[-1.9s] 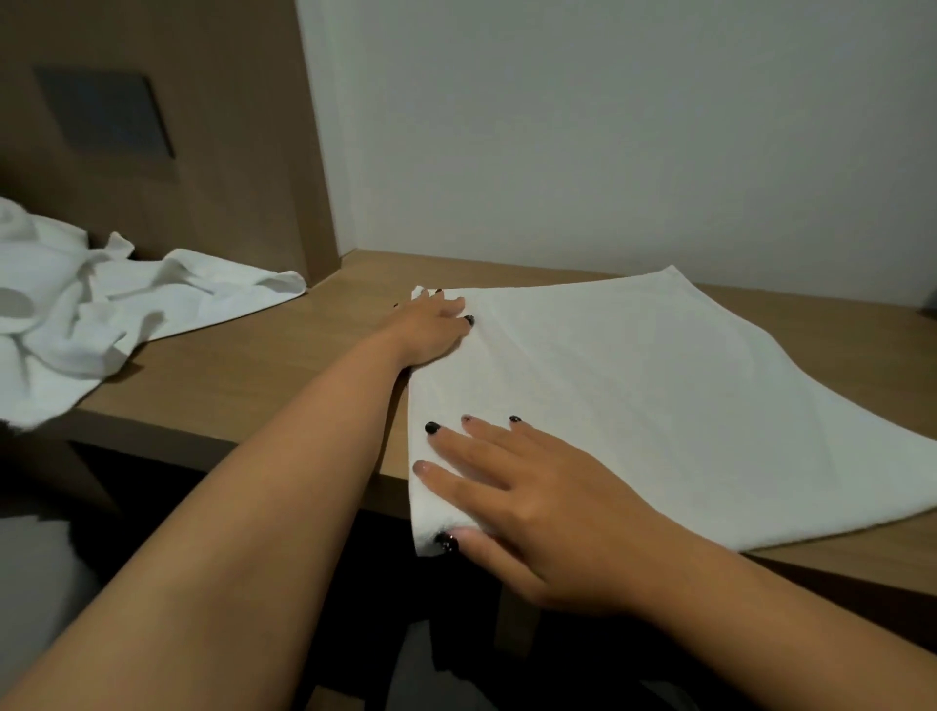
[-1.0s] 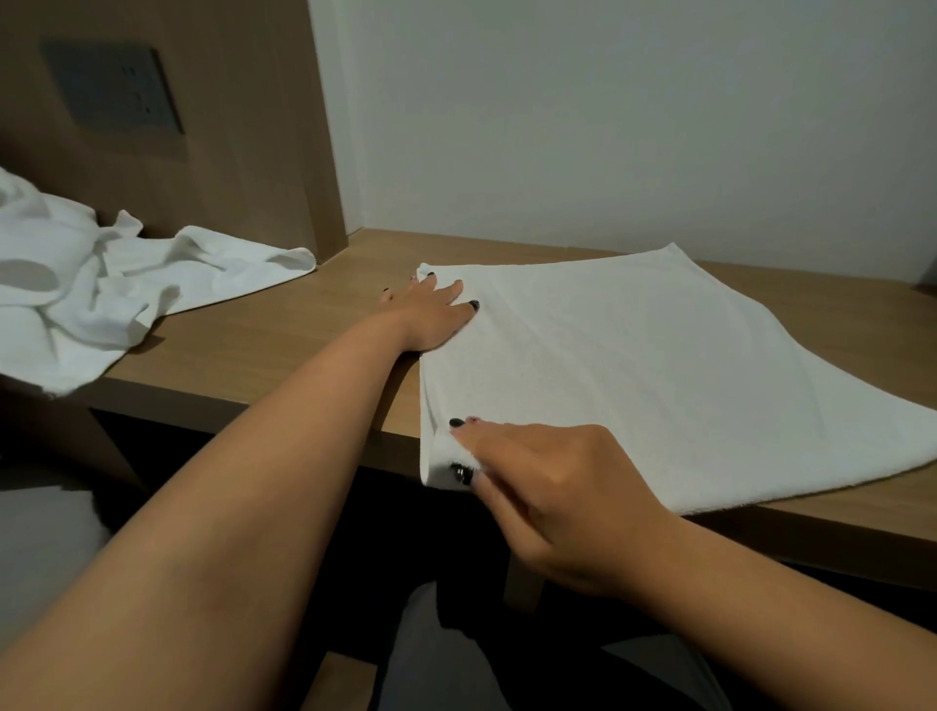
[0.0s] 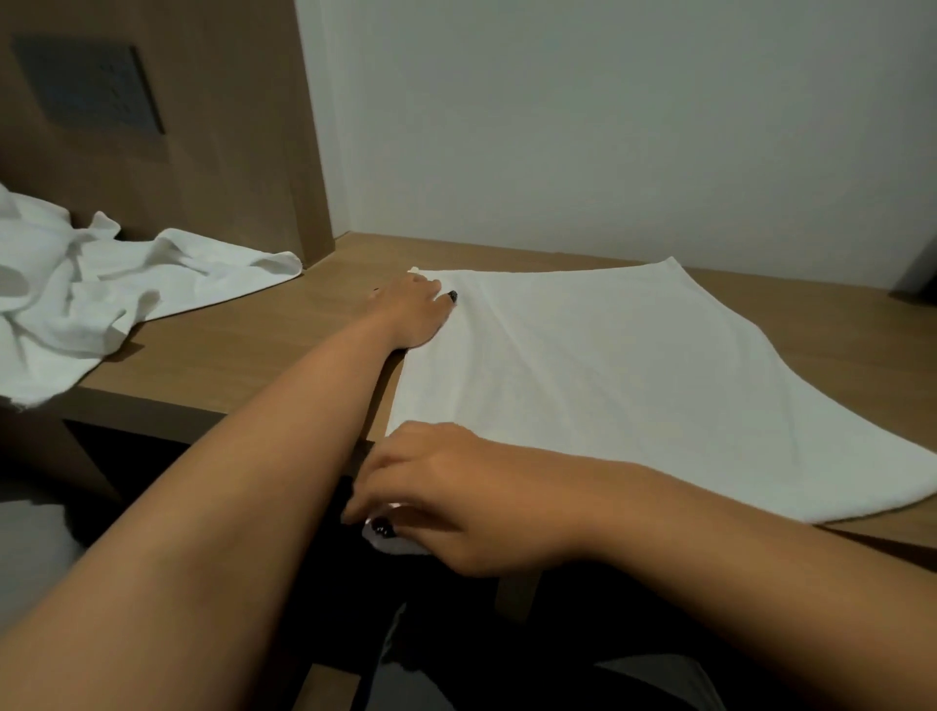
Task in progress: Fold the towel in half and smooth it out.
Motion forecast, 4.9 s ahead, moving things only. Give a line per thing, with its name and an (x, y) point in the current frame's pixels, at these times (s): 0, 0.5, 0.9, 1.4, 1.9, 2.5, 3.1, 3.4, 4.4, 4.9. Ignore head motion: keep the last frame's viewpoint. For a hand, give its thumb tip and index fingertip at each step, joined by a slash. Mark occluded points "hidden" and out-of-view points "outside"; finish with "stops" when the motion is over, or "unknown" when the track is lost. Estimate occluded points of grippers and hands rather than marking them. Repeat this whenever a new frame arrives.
white towel with a small label: (608, 378) (606, 385) (590, 388) (585, 380) (587, 381) (598, 386) (569, 403) (550, 379) (540, 391) (527, 388)
left hand: (447, 294)/(433, 321) (514, 364)/(482, 326) (510, 367)/(479, 327) (710, 373)/(681, 330) (741, 398)/(702, 352) (527, 401)/(511, 352) (528, 332)/(516, 307) (462, 329)/(432, 302) (454, 274)/(425, 275) (431, 283)/(407, 280)
right hand: (389, 510)/(357, 519) (557, 371)/(552, 335) (682, 361)/(692, 350) (871, 417)/(868, 398) (894, 457)/(900, 435) (701, 401)/(708, 357) (558, 333)/(543, 324) (606, 322)/(629, 295) (611, 282)/(636, 276) (641, 280)/(640, 270)

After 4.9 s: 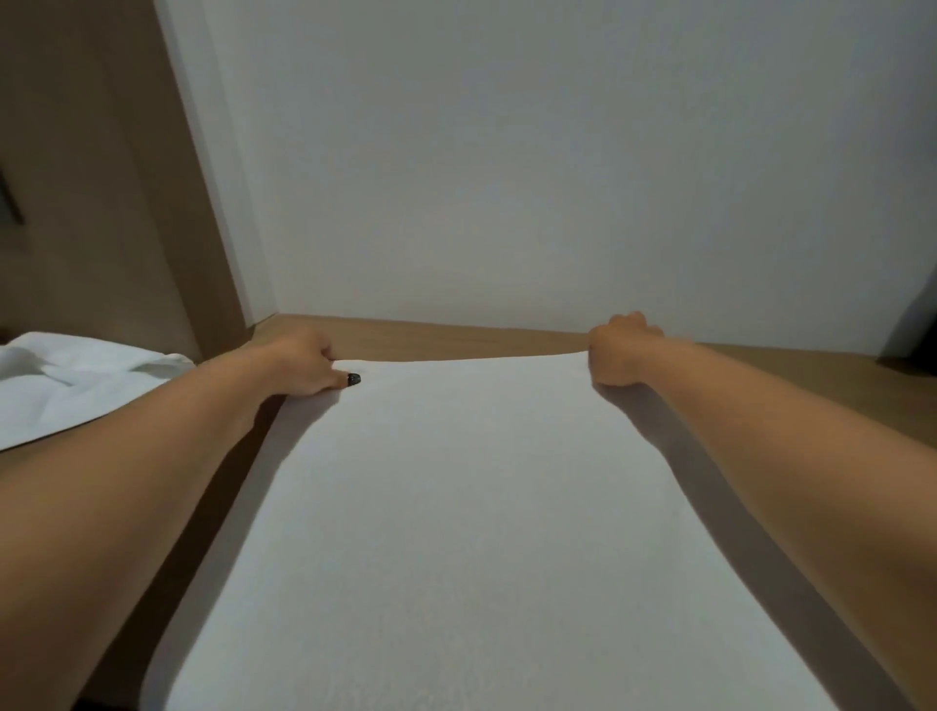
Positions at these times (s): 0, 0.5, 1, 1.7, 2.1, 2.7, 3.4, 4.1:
white towel with a small label: (476, 498) (484, 482) (484, 445) (485, 486) (488, 516) (503, 547) (491, 570) (561, 483)
left hand: (355, 378)/(325, 377) (366, 348)/(362, 335) (331, 283)/(341, 281) (235, 437)/(235, 415) (177, 529)/(210, 533) (195, 604)/(214, 530) (207, 593)/(188, 487) (322, 493)/(336, 429)
right hand: (601, 360)/(600, 346) (599, 353)/(596, 349) (628, 281)/(628, 283) (742, 437)/(749, 415) (787, 496)/(767, 537) (803, 570)/(785, 525) (796, 575)/(780, 534) (820, 496)/(803, 457)

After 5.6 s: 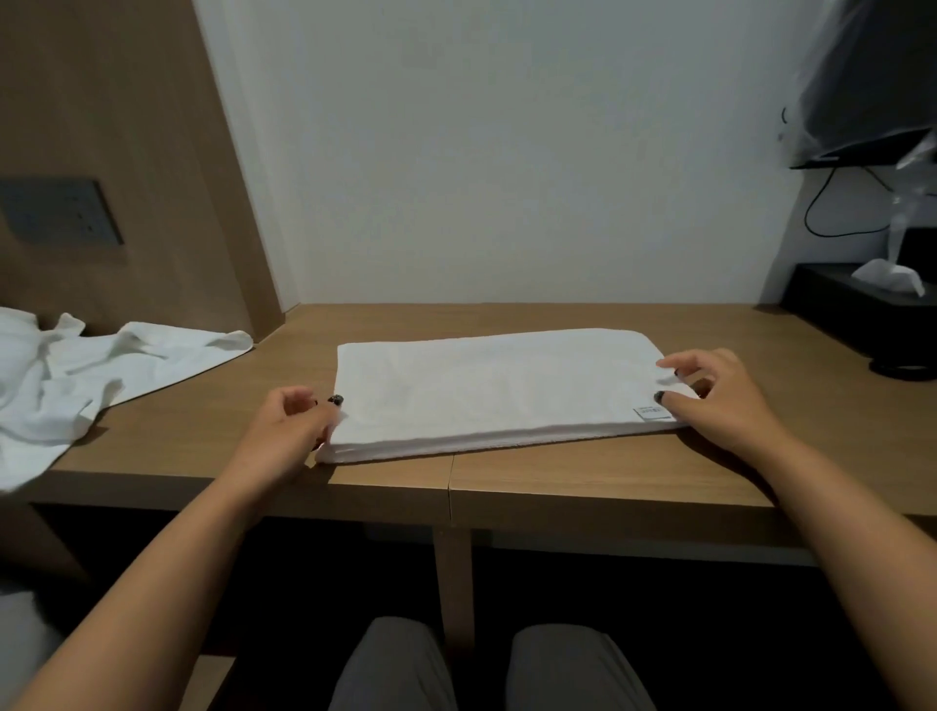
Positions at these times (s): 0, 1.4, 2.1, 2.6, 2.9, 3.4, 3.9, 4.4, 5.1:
white towel with a small label: (501, 387) (504, 383) (510, 391) (506, 397) (503, 401) (503, 412) stops
left hand: (343, 403)/(324, 393) (480, 448)/(472, 418) (466, 443)/(460, 430) (472, 448)/(470, 439) (480, 379)/(470, 361) (445, 383)/(406, 355) (375, 388)/(338, 373) (687, 428)/(666, 375) (671, 408)/(661, 374)
right hand: (660, 395)/(656, 368) (540, 434)/(531, 416) (531, 439)/(539, 435) (546, 431)/(538, 431) (507, 367)/(488, 369) (538, 370)/(567, 339) (626, 345)/(634, 360) (655, 350)/(646, 357) (644, 352)/(653, 325)

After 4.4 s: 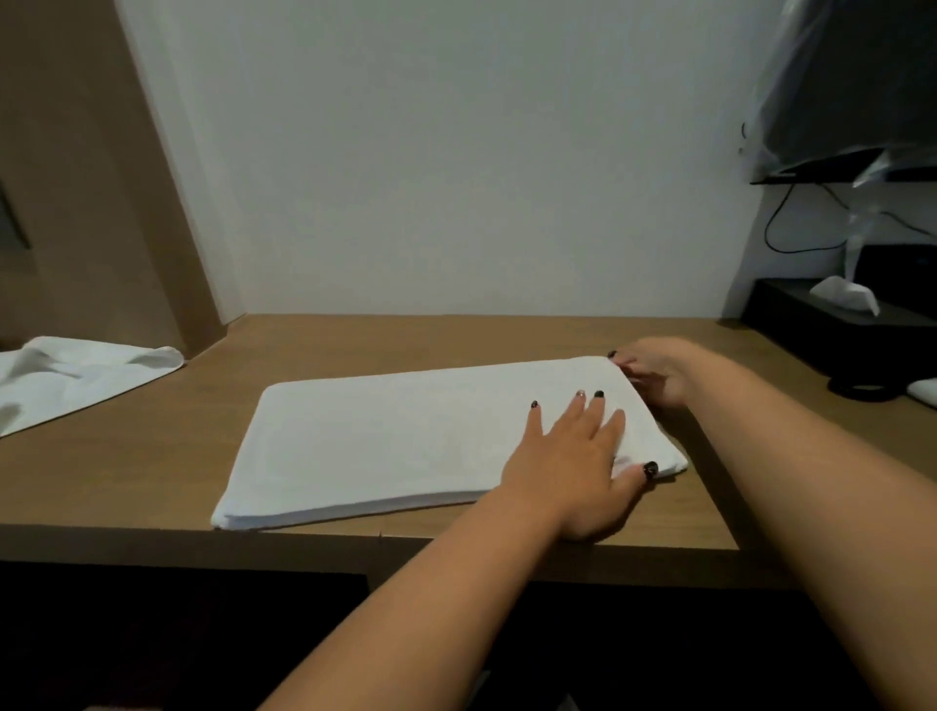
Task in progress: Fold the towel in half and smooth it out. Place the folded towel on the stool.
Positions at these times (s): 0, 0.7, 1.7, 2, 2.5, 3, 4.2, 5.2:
white towel with a small label: (447, 435) (446, 436) (452, 440) (467, 464) (472, 450) (451, 392) (254, 99) hidden
left hand: (644, 460)/(624, 400) (627, 439)/(618, 399) (338, 430)/(278, 416) (303, 467)/(267, 469) (324, 417)/(312, 432) (325, 363)/(323, 371) outside unknown
right hand: (616, 369)/(606, 376) (604, 371)/(614, 343) (584, 397)/(603, 408) (612, 435)/(653, 429) (603, 424)/(627, 415) (574, 344)/(585, 354) outside/(346, 19) unknown

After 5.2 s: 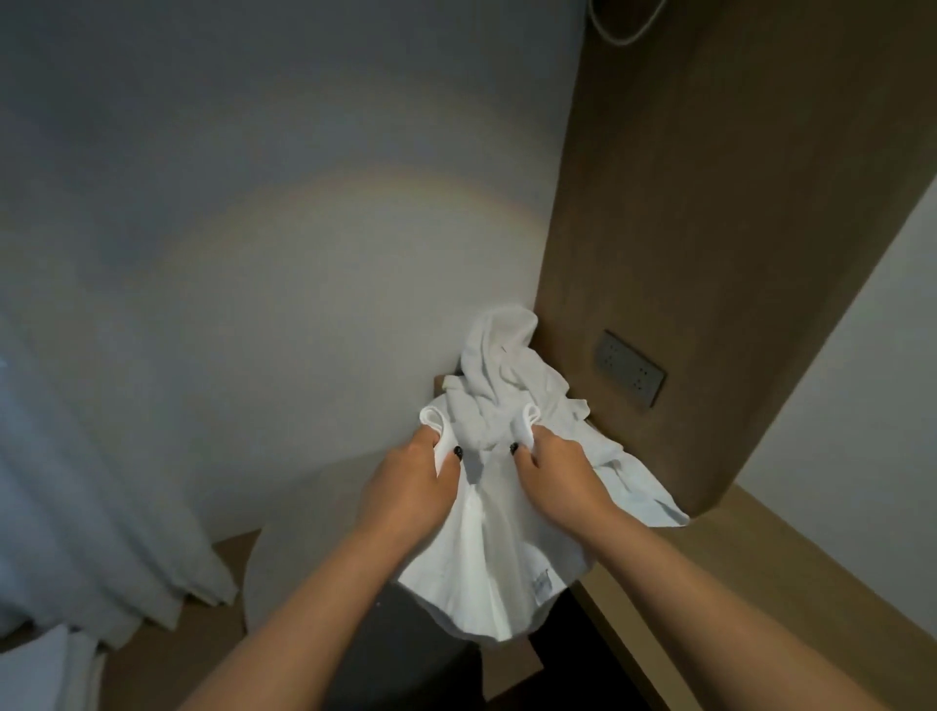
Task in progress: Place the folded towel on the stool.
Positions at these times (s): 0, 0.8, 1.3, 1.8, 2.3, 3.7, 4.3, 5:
white towel with a small label: (488, 542) (307, 492) (162, 506) outside outside outside outside outside
left hand: (452, 446)/(443, 442) (250, 420)/(235, 426) (62, 449)/(29, 437) outside outside outside outside outside
right hand: (519, 438)/(530, 457) (309, 397)/(322, 402) (171, 414)/(187, 421) outside/(1, 511) outside (48, 655)/(58, 672) (17, 678)/(48, 633) outside/(51, 632)

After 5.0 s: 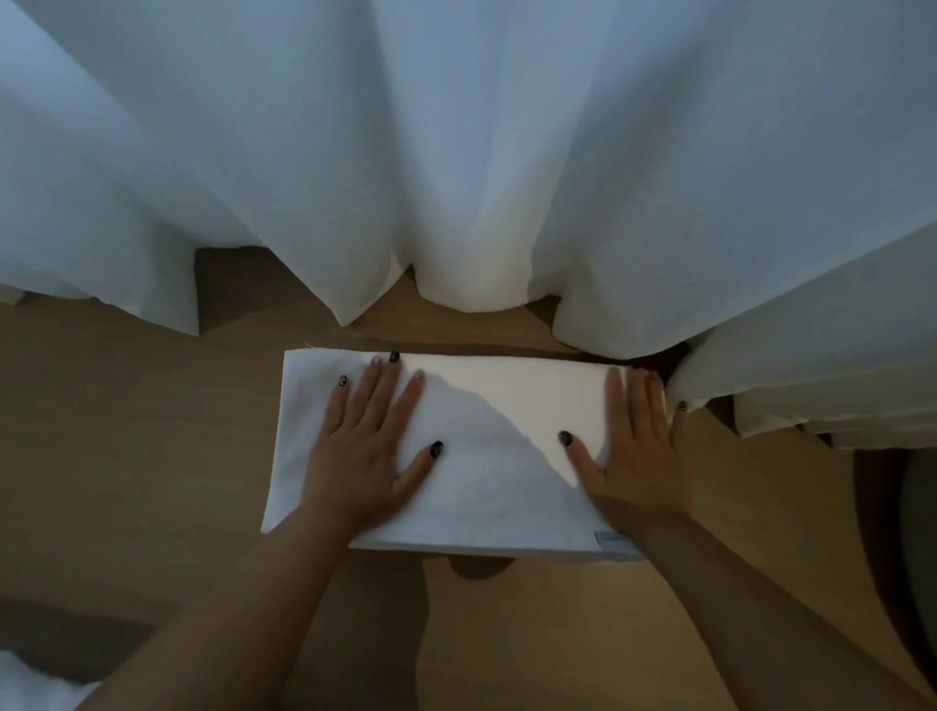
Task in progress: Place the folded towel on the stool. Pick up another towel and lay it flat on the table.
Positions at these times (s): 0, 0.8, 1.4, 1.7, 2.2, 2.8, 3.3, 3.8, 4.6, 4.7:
white towel with a small label: (476, 452) (472, 471) (472, 471) (472, 471) (472, 471) hidden hidden hidden hidden hidden
left hand: (431, 442)/(412, 373) (425, 459)/(372, 388) (765, 582)/(674, 438) outside unknown
right hand: (572, 429)/(622, 370) (578, 473)/(618, 402) (902, 613)/(900, 486) unknown

